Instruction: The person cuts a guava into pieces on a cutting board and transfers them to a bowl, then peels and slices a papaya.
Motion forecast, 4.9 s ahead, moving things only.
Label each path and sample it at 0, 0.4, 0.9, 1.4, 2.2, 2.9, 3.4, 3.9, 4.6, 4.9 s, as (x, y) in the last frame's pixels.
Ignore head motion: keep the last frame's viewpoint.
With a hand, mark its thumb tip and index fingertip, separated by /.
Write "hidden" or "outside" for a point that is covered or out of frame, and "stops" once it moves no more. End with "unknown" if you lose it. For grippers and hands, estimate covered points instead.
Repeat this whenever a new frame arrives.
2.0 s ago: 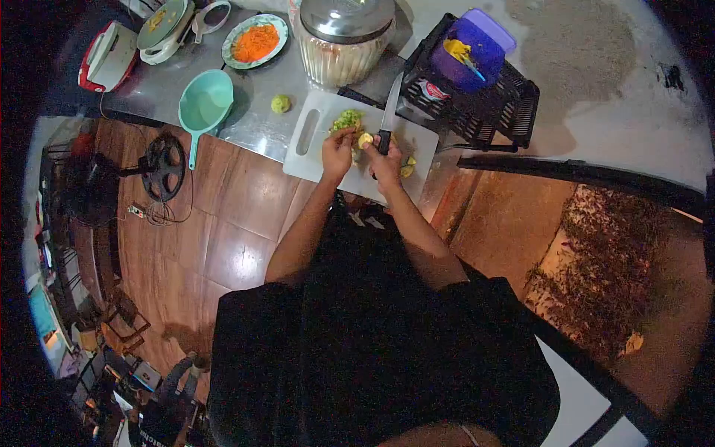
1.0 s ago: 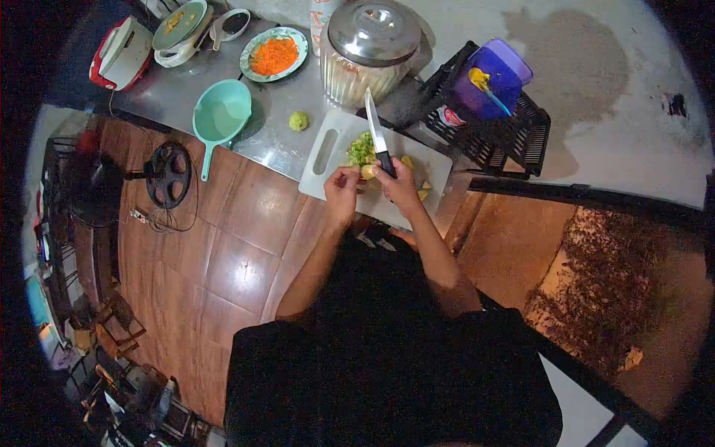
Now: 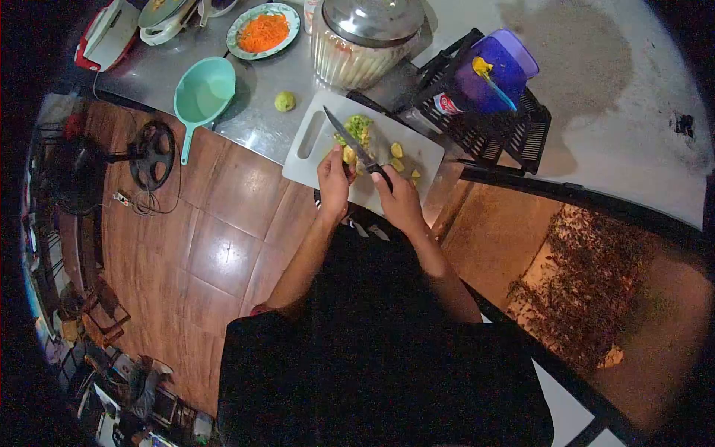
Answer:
black-handled kitchen knife: (357, 148) (359, 148) (350, 147) (349, 151) (366, 137) (370, 136) (370, 137) (364, 144) (371, 143) (370, 140)
yellow guava piece: (349, 155) (353, 159) (344, 157) (340, 162) (351, 148) (367, 142) (363, 150) (362, 156) (361, 153) (366, 152)
left hand: (338, 144)/(352, 156) (339, 149)/(355, 163) (324, 144)/(363, 147) (311, 149)/(361, 158) (320, 136)/(369, 136) (343, 123)/(385, 136) (341, 132)/(383, 144) (340, 141)/(383, 152) (340, 134)/(380, 145) (345, 133)/(382, 146)
right hand: (376, 175)/(380, 174) (376, 181)/(382, 174) (369, 184)/(374, 173) (360, 194)/(368, 181) (374, 176)/(379, 172) (380, 168)/(388, 163) (377, 174)/(376, 175) (375, 180)/(371, 189) (377, 173)/(379, 175) (379, 175)/(383, 175)

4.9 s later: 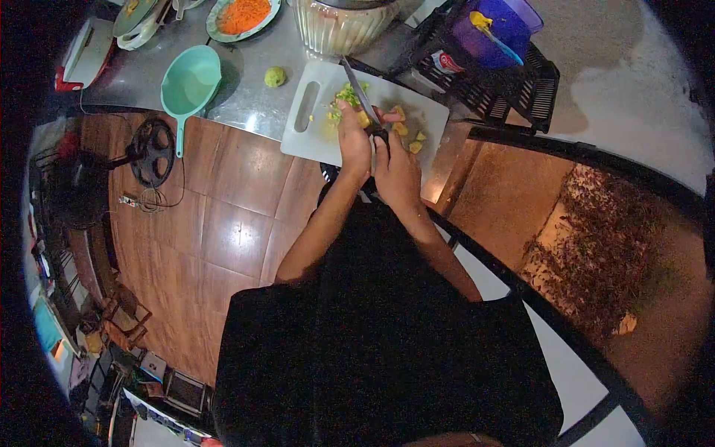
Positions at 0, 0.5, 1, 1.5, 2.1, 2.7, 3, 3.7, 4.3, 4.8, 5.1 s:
black-handled kitchen knife: (366, 106) (368, 113) (360, 114) (365, 109) (361, 114) (361, 121) (370, 119) (365, 113) (364, 123) stops
right hand: (380, 142)/(384, 140) (374, 145)/(374, 146) (369, 147)/(367, 161) (379, 146)/(382, 143) (372, 154)/(379, 150) (368, 151)/(361, 167) (376, 146)/(365, 163) (378, 147)/(386, 147) (369, 152)/(366, 156) (369, 146)/(370, 157) (369, 147)/(367, 169)

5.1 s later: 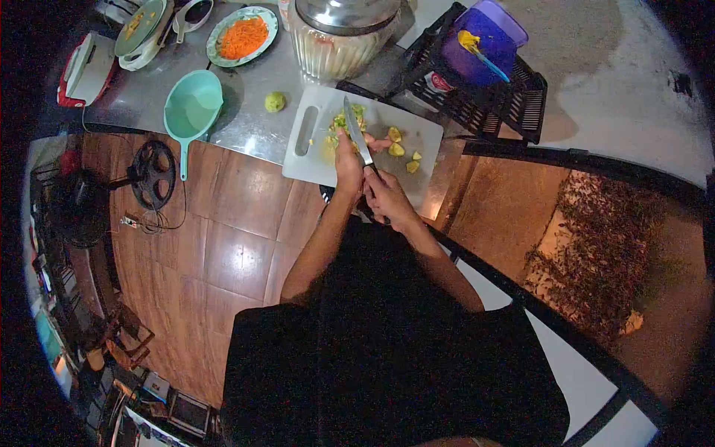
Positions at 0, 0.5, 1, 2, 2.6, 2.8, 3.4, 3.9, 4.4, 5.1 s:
black-handled kitchen knife: (361, 145) (359, 148) (369, 144) (371, 138) (368, 140) (377, 137) (390, 121) (395, 120) stops
yellow guava piece: (354, 143) (356, 141) (357, 139) (349, 145) (343, 142) (345, 143) (353, 143) (377, 147) stops
left hand: (336, 130)/(371, 138) (341, 134)/(369, 142) (344, 125)/(364, 140) (365, 134)/(353, 141) (357, 132)/(349, 143) (338, 128)/(348, 139) (346, 130)/(367, 126) (369, 140)/(381, 135) (368, 137)/(364, 138) (372, 146)/(370, 144)
right hand: (368, 169)/(367, 189) (366, 168)/(366, 188) (373, 159)/(368, 176) (372, 163)/(369, 170) (371, 164)/(368, 169) (376, 164)/(374, 170) (379, 152)/(377, 155) (376, 154)/(379, 153) (377, 144)/(385, 144) (375, 145)/(379, 150)

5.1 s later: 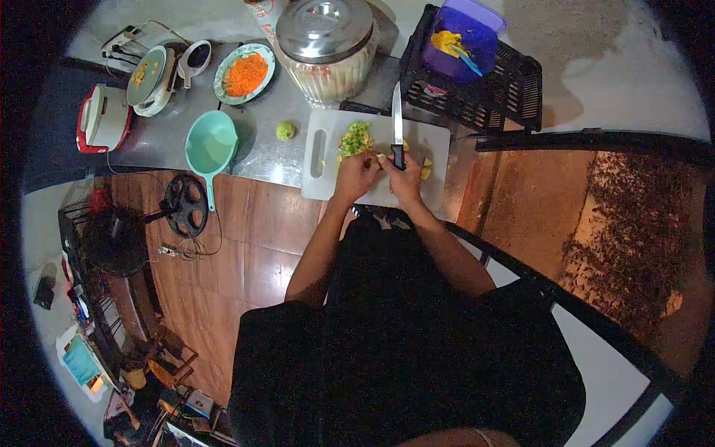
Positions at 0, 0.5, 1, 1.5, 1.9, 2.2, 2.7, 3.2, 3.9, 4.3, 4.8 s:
black-handled kitchen knife: (398, 129) (397, 132) (402, 138) (396, 136) (383, 124) (393, 115) (377, 143) (421, 181) (435, 179) (435, 176) (442, 185)
yellow guava piece: (380, 160) (378, 161) (384, 167) (382, 169) (381, 166) (377, 160) (375, 184) (424, 202) (451, 207) (455, 199) (451, 212)
left hand: (377, 160)/(376, 158) (362, 157)/(361, 154) (358, 159)/(353, 161) (366, 164)/(370, 165) (370, 159)/(379, 160) (374, 167)/(382, 153) (346, 174)/(381, 183) (396, 183)/(431, 204) (426, 196)/(454, 194) (462, 212)/(443, 170) (441, 227)/(440, 181)
right hand: (381, 158)/(387, 163) (382, 163)/(389, 164) (389, 167)/(394, 166) (387, 167)/(393, 167) (385, 160)/(390, 157) (385, 157)/(389, 158) (392, 187)/(392, 191) (472, 199)/(468, 186) (480, 208)/(476, 195) (483, 207)/(482, 196) (484, 221)/(476, 210)

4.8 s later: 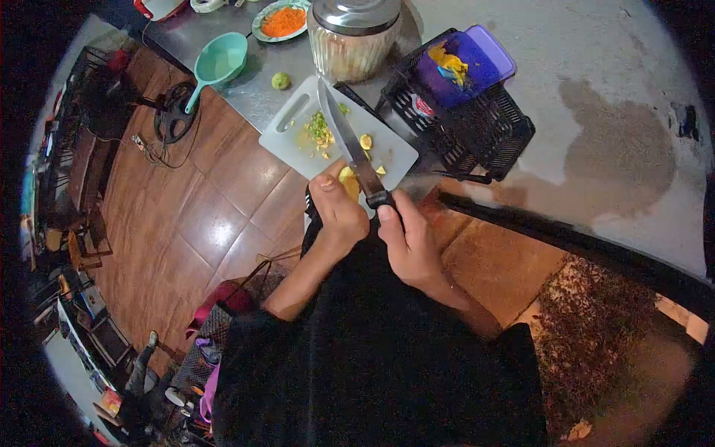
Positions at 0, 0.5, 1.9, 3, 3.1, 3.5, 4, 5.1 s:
black-handled kitchen knife: (354, 154) (359, 162) (332, 186) (332, 210) (335, 205) (350, 186) (349, 201) (384, 178)
yellow guava piece: (349, 182) (349, 177) (343, 182) (339, 201) (344, 195) (358, 190) (359, 190) (375, 196)
left hand: (321, 177)/(359, 157) (304, 168)/(350, 155) (295, 176)/(345, 167) (303, 205)/(350, 194) (298, 204)/(348, 182) (339, 191)/(365, 186) (341, 198)/(357, 191) (374, 206)/(370, 185)
right hand: (381, 211)/(380, 201) (400, 209)/(397, 194) (383, 224)/(384, 205) (362, 248)/(371, 229) (364, 247)/(369, 231) (377, 240)/(372, 230) (375, 239)/(381, 224) (407, 219)/(394, 238)

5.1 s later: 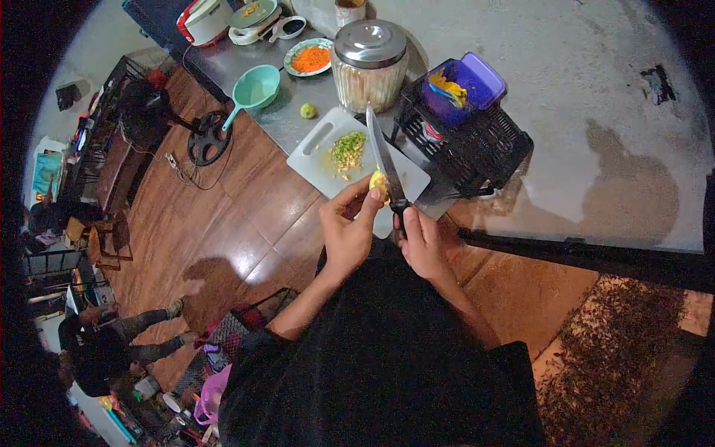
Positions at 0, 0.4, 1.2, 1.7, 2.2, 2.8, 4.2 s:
black-handled kitchen knife: (388, 173) (385, 178) (402, 163) (386, 159) (378, 136) (391, 145) (386, 144)
yellow guava piece: (379, 184) (375, 189) (373, 202) (368, 192) (361, 161) (378, 172) (379, 177)
left hand: (377, 190)/(375, 177) (374, 196)/(376, 185) (369, 206)/(367, 193) (364, 194)/(363, 192) (344, 154)/(343, 160) (334, 150)/(324, 139) (370, 185)/(370, 182)
right hand: (408, 208)/(398, 228) (409, 210)/(395, 233) (393, 204)/(388, 208) (371, 196)/(373, 195) (360, 164)/(366, 161) (385, 171)/(388, 163) (381, 179)/(384, 174)

